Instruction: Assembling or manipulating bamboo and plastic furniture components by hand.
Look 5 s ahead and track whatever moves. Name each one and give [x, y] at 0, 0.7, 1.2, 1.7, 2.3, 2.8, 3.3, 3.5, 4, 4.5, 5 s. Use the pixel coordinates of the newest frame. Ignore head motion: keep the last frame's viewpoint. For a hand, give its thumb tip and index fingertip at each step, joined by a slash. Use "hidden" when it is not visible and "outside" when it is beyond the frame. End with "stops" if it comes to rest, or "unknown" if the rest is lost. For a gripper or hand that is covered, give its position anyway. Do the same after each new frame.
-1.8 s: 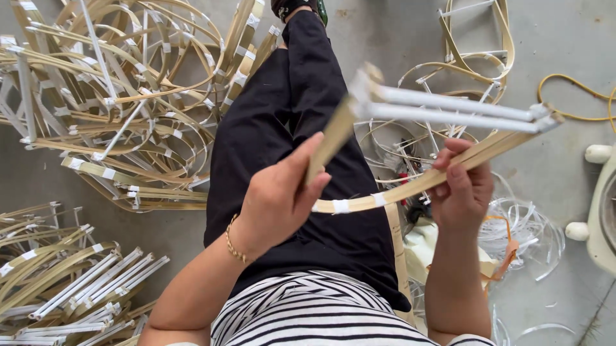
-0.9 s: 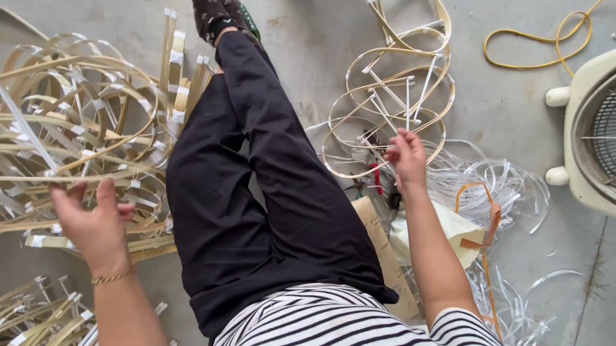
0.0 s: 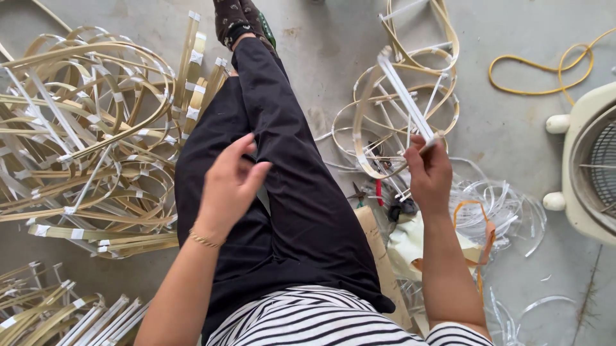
U-shaped bamboo frame with white crossbars: [390, 115] [310, 197] [319, 200] [316, 191] [98, 114] [108, 102] stops
U-shaped bamboo frame with white crossbars: hidden [348, 147] [348, 147] [348, 147] [348, 147] [372, 147] [357, 137] [346, 129] [285, 127] [284, 161] [309, 163]
left hand: [265, 167]/[247, 135] [252, 176]/[251, 157] [268, 190]/[271, 177] [267, 185]/[273, 173] [159, 167]/[156, 159] [255, 191]/[237, 161] [261, 187]/[246, 168] [238, 155]/[259, 155] [230, 168]/[235, 152] [204, 176]/[194, 156] [215, 197]/[201, 180]
right hand: [411, 151]/[413, 143] [358, 207]/[354, 184] [356, 225]/[359, 205] [353, 239]/[363, 204] [422, 145]/[426, 127] [373, 169]/[382, 150] unknown

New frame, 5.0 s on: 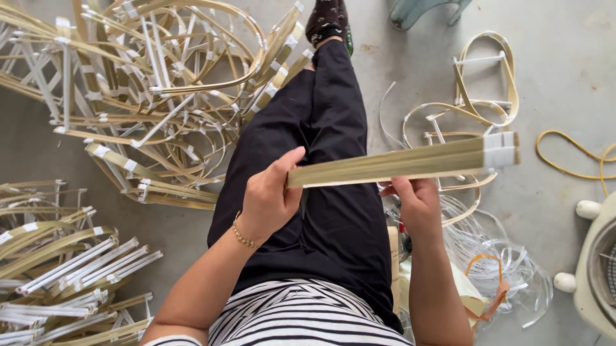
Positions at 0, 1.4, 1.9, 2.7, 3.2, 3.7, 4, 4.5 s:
U-shaped bamboo frame with white crossbars: [404, 163] [419, 172] [440, 162] [435, 155] [449, 169] [431, 186] [444, 162] [478, 160]
dark gray cloth: hidden [413, 248] [442, 230] [443, 200] [397, 200] [447, 166] [416, 207] [419, 207]
left hand: [298, 169]/[298, 148] [384, 201]/[394, 201] [389, 198]/[398, 194] [388, 203]/[394, 198] [390, 203]/[403, 193] [382, 208]/[394, 198] [383, 177]/[391, 161] [404, 166]/[413, 136]
right hand: [397, 173]/[391, 162] [413, 246]/[428, 246] [456, 239]/[456, 231] [449, 192]/[447, 180] [402, 185]/[415, 169] [422, 162]/[429, 161] [409, 199]/[401, 182] [424, 196]/[415, 184]

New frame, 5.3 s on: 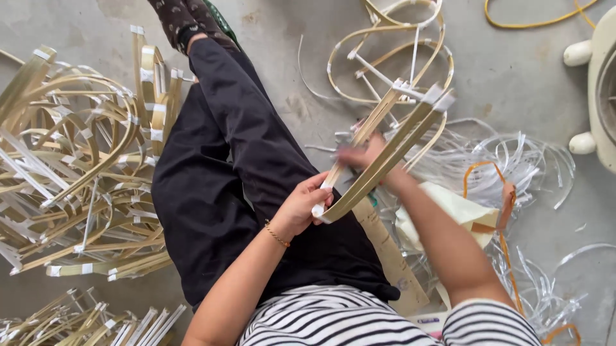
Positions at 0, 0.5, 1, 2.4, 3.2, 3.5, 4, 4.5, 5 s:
U-shaped bamboo frame with white crossbars: [385, 149] [345, 136] [288, 183] [27, 116] hidden hidden hidden hidden hidden
U-shaped bamboo frame with white crossbars: [373, 62] [373, 62] [373, 62] [357, 61] [237, 237] [185, 241] [75, 182] [79, 130] hidden
U-shaped bamboo frame with white crossbars: [409, 67] [409, 67] [409, 67] [409, 67] [409, 67] [409, 67] [409, 67] [409, 67] [378, 71]
dark gray cloth: [356, 149] [388, 191] stops
left hand: [329, 191]/[339, 173] [284, 176]/[273, 149] [220, 184]/[201, 163] [207, 181]/[195, 173] [177, 209]/[185, 205] [130, 223]/[136, 205] [98, 220]/[111, 208] [211, 198]/[173, 181] [205, 198]/[169, 182]
right hand: [347, 145]/[368, 117] [405, 169]/[399, 145] [335, 169]/[331, 139] [397, 81]/[390, 84] [280, 271]/[271, 235] [256, 287]/[245, 267] [308, 194]/[302, 173] [397, 119]/[403, 114] [374, 112]/[382, 107]

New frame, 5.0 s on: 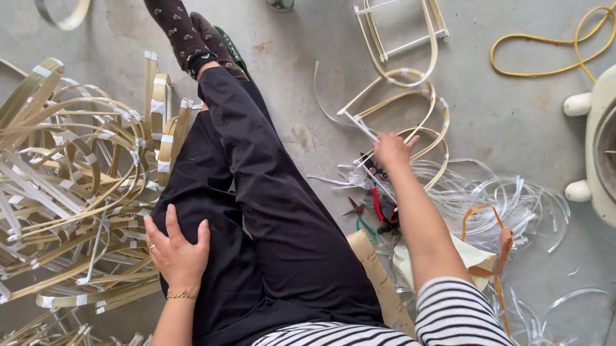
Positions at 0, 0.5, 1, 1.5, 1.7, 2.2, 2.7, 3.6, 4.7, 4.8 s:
U-shaped bamboo frame with white crossbars: [385, 106] [295, 265] [179, 259] [238, 233] [295, 267] [283, 258] [266, 243] [74, 171] hidden hidden
U-shaped bamboo frame with white crossbars: [399, 40] [399, 40] [399, 40] [399, 40] [399, 40] [399, 40] [399, 40] [384, 63] [242, 211] [232, 224]
left hand: [205, 224]/[169, 206] [262, 225]/[230, 187] [212, 231]/[224, 210] [202, 288]/[202, 252] outside/[219, 322] outside/[229, 321] [189, 265]/[164, 242] [216, 212]/[192, 195] [187, 209]/[217, 207] [174, 221]/[199, 226]
right hand: [377, 143]/[385, 138] [372, 261]/[360, 235] [272, 326]/[264, 289] [321, 254]/[317, 220] [330, 236]/[322, 211] [331, 223]/[320, 200] [325, 229]/[322, 198] [354, 115]/[364, 98] [272, 284]/[250, 269] [261, 305]/[231, 296]

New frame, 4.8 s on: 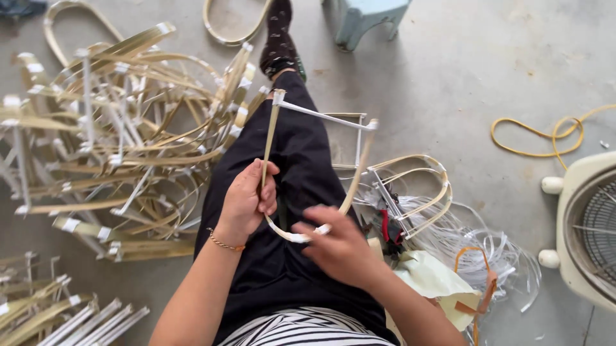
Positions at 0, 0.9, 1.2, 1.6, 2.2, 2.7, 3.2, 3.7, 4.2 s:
U-shaped bamboo frame with white crossbars: [316, 168] [328, 199] [349, 222] [176, 147] [169, 106] [169, 106] hidden hidden hidden
U-shaped bamboo frame with white crossbars: [339, 140] [339, 140] [339, 140] [339, 140] [335, 140] [391, 112] [312, 206] [310, 205] [300, 187]
left hand: [255, 161]/[273, 172] [241, 239]/[258, 208] [299, 274]/[293, 241] [141, 185]/[154, 167] [252, 191]/[231, 165] [252, 188]/[231, 162] [252, 131]/[259, 114] [248, 169]/[226, 136] [275, 193]/[282, 186]
right hand: [307, 255]/[292, 233] [360, 201]/[365, 177] [367, 199]/[370, 173] [364, 198]/[366, 175] [333, 167]/[338, 162] [403, 134]/[409, 130] [363, 210]/[377, 180] [371, 206]/[372, 177] [326, 267]/[342, 223]

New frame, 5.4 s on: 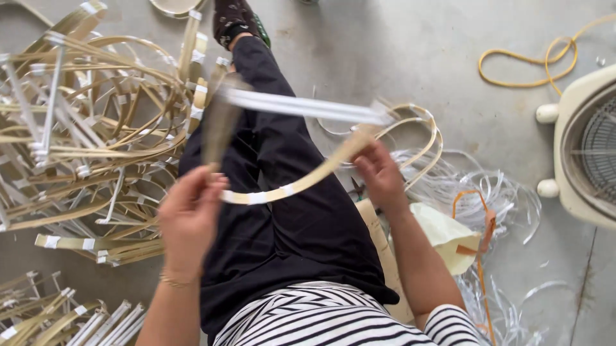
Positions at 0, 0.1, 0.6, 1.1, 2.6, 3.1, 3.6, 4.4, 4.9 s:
U-shaped bamboo frame with white crossbars: [289, 144] [175, 118] [128, 107] hidden hidden hidden hidden hidden hidden
U-shaped bamboo frame with white crossbars: [399, 136] [399, 136] [398, 132] [337, 164] [124, 102] [124, 102] hidden hidden hidden
U-shaped bamboo frame with white crossbars: [407, 154] [407, 154] [407, 154] [407, 154] [407, 155] [417, 125] [407, 89] [357, 177] [398, 207]
left hand: [213, 184]/[207, 167] [156, 174]/[154, 161] [193, 179]/[180, 164] [290, 164]/[283, 145] unknown
right hand: [367, 154]/[365, 134] [400, 140]/[398, 126] [401, 167]/[396, 162] [453, 188]/[431, 166] [387, 180]/[392, 172] [417, 154]/[417, 150] [447, 179]/[438, 161] [346, 190]/[345, 164] [359, 175]/[351, 157]

